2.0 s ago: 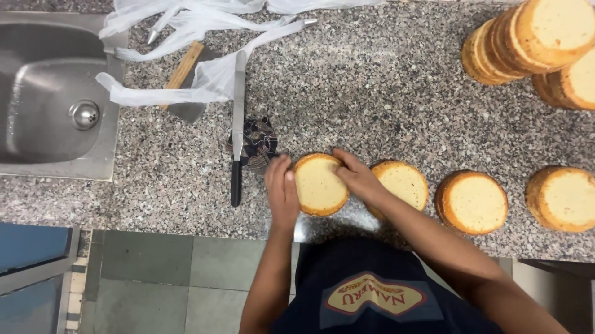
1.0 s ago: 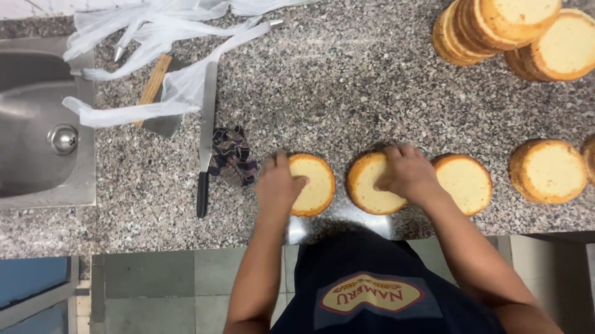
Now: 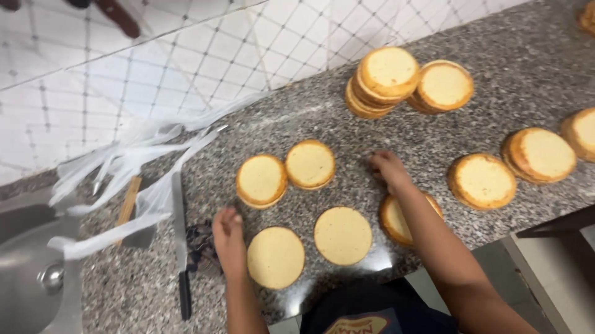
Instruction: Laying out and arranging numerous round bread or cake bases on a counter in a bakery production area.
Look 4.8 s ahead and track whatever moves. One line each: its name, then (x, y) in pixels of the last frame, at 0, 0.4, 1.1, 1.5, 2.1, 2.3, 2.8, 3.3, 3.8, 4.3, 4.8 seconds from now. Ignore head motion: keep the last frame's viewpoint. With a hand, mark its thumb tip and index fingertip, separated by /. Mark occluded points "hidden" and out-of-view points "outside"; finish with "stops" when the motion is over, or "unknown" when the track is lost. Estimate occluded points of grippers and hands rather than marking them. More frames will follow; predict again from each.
small sponge cake upper layers: (409, 217) (409, 217) (409, 217) (409, 217) (408, 215) (407, 220) (423, 228) (372, 159) (371, 147) stops
small sponge cake upper layers: (482, 181) (482, 181) (482, 181) (482, 181) (469, 178) (473, 182) (460, 121) (426, 115) stops
small sponge cake upper layers: (540, 155) (540, 155) (540, 155) (540, 155) (540, 155) (540, 155) (540, 155) (540, 155) (540, 155) (540, 155) (526, 163)
small sponge cake upper layers: (582, 134) (582, 134) (582, 134) (582, 134) (582, 134) (582, 134) (582, 134) (582, 134) (582, 134) (582, 134) (570, 144)
tall stack of sponge cakes: (382, 82) (382, 82) (372, 88) (365, 85) (373, 78) stops
short stack of sponge cakes: (442, 86) (442, 86) (414, 69) stops
left hand: (237, 218)/(227, 208) (322, 161)/(342, 163) (344, 108)/(367, 94) (334, 108)/(355, 97) (414, 211)/(377, 195) (405, 220)/(379, 199) (421, 228)/(409, 211) (363, 167)/(348, 167) (381, 174)/(365, 169) (457, 202)/(453, 192) (524, 161)/(487, 147)
right hand: (370, 159)/(373, 153) (452, 114)/(442, 114) (433, 72)/(419, 70) (431, 126)/(426, 122) (464, 185)/(457, 154) (469, 183)/(459, 166) (473, 114)/(464, 108) (514, 144)/(508, 142) (555, 187)/(548, 187) (592, 181)/(583, 180) (564, 147)/(562, 122)

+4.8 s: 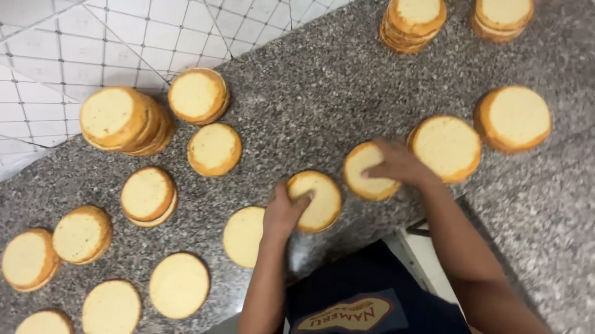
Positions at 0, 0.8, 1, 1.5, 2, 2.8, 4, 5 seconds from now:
small sponge cake upper layers: (312, 200) (321, 210) (312, 176) (285, 129) stops
small sponge cake upper layers: (372, 171) (385, 170) (374, 129) (344, 97) stops
large sponge cake upper layers: (514, 118) (514, 118) (514, 118) (514, 118) (514, 118) (514, 118) (514, 118) (562, 124)
short stack of sponge cakes: (502, 16) (502, 16) (502, 16) (502, 16) (502, 16) (502, 16) (528, 14) outside
left hand: (310, 198)/(281, 180) (315, 204)/(309, 184) (300, 168)/(296, 151) (297, 180)/(276, 167) (335, 206)/(308, 190) (321, 196)/(289, 195) (321, 198)/(293, 197) (412, 154)/(391, 135)
right hand: (367, 174)/(374, 141) (390, 163)/(374, 152) (389, 121)/(373, 109) (408, 121)/(411, 112) (429, 156)/(426, 151) (457, 62)/(473, 49) (524, 33)/(546, 30) (533, 136)/(550, 117)

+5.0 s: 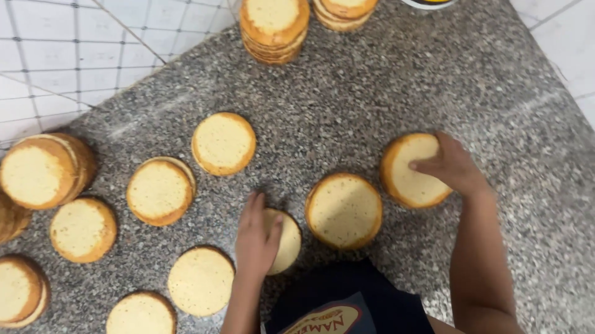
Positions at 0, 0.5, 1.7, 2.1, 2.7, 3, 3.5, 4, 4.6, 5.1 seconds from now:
large sponge cake upper layers: (344, 211) (348, 214) (324, 120) (332, 89) (332, 89) (332, 89) (332, 89) (306, 86) (295, 102) (295, 102)
large sponge cake upper layers: (417, 170) (422, 174) (381, 69) stops
large round cake base: hidden (426, 200) (410, 160) (412, 163) (439, 142) (414, 162) stops
large round cake base: hidden hidden (348, 210) (348, 210) (341, 209) (366, 189) (339, 199) stops
left hand: (278, 217)/(257, 196) (345, 211)/(310, 174) (303, 116)/(313, 106) (328, 176)/(308, 156) (338, 198)/(333, 183) (350, 212)/(352, 192) (339, 246)/(334, 217) (304, 249)/(293, 227) (305, 247)/(296, 224) (309, 247)/(300, 223)
right hand: (411, 165)/(431, 137) (431, 164)/(427, 145) (416, 152)/(430, 130) (420, 154)/(430, 136) (439, 178)/(442, 156) (408, 193)/(412, 180) (382, 129)/(385, 117) (319, 105)/(323, 102) (390, 180)/(405, 159) (394, 190)/(403, 185)

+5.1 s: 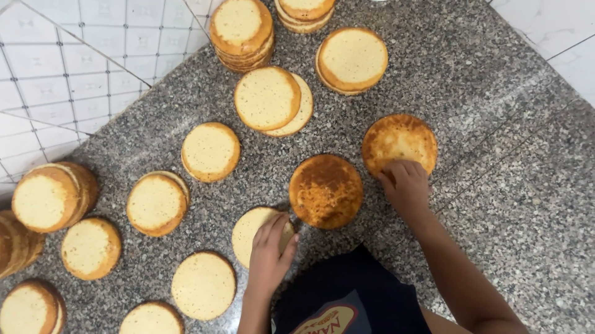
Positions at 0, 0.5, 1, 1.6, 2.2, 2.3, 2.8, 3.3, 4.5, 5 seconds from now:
small round cake base: (261, 238) (261, 238) (261, 238) (261, 238) (261, 238) (261, 238) (267, 241) (266, 246) (276, 241) (276, 241)
left hand: (297, 238)/(286, 215) (292, 240)/(281, 217) (289, 237)/(279, 218) (287, 238)/(277, 219) (279, 238)/(267, 220) (278, 238)/(266, 220) (267, 236)/(241, 218) (265, 271)/(260, 257) (281, 235)/(276, 232) (279, 236)/(273, 228)
right hand: (380, 176)/(388, 169) (387, 173)/(384, 163) (413, 170)/(410, 164) (416, 174)/(413, 167) (420, 174)/(417, 165) (407, 168)/(406, 161) (312, 215)/(301, 209) (336, 178)/(333, 182) (335, 201)/(329, 200) (319, 230)/(309, 225)

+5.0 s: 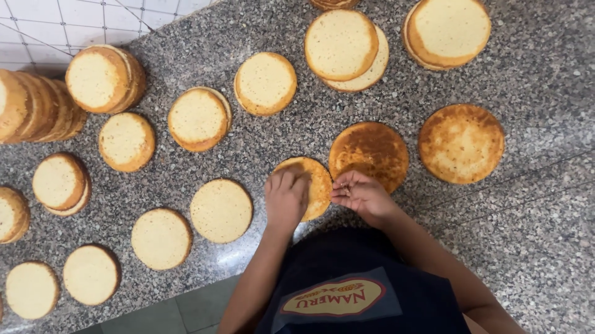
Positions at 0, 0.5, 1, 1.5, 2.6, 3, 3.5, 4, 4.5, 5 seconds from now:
left hand: (308, 182)/(306, 172) (300, 192)/(311, 191) (294, 193)/(300, 199) (296, 189)/(302, 196) stops
right hand: (348, 191)/(339, 183) (305, 218)/(294, 206) (366, 186)/(385, 145) (373, 174)/(393, 142) (391, 150)/(393, 139) (391, 140)/(392, 140) (389, 144)/(391, 143) (392, 137)/(391, 135) stops

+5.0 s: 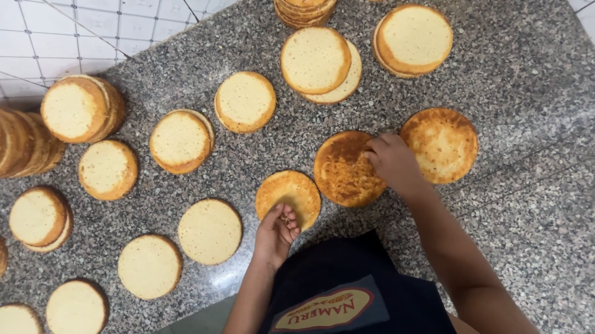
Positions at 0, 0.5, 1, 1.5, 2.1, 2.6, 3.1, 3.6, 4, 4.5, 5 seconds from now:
left hand: (279, 205)/(287, 210) (282, 204)/(290, 209) (285, 204)/(293, 210) (284, 205)/(292, 210) (282, 205)/(290, 210) (298, 204)/(312, 210) (293, 205)/(301, 211) stops
right hand: (370, 147)/(370, 144) (372, 159)/(373, 156) (373, 151)/(372, 151) (373, 154)/(372, 152) (381, 154)/(381, 151) (324, 213)/(321, 211) (361, 190)/(365, 173) (370, 181)/(367, 169) (376, 173)/(372, 168) (369, 175)/(364, 171) (362, 176)/(361, 172)

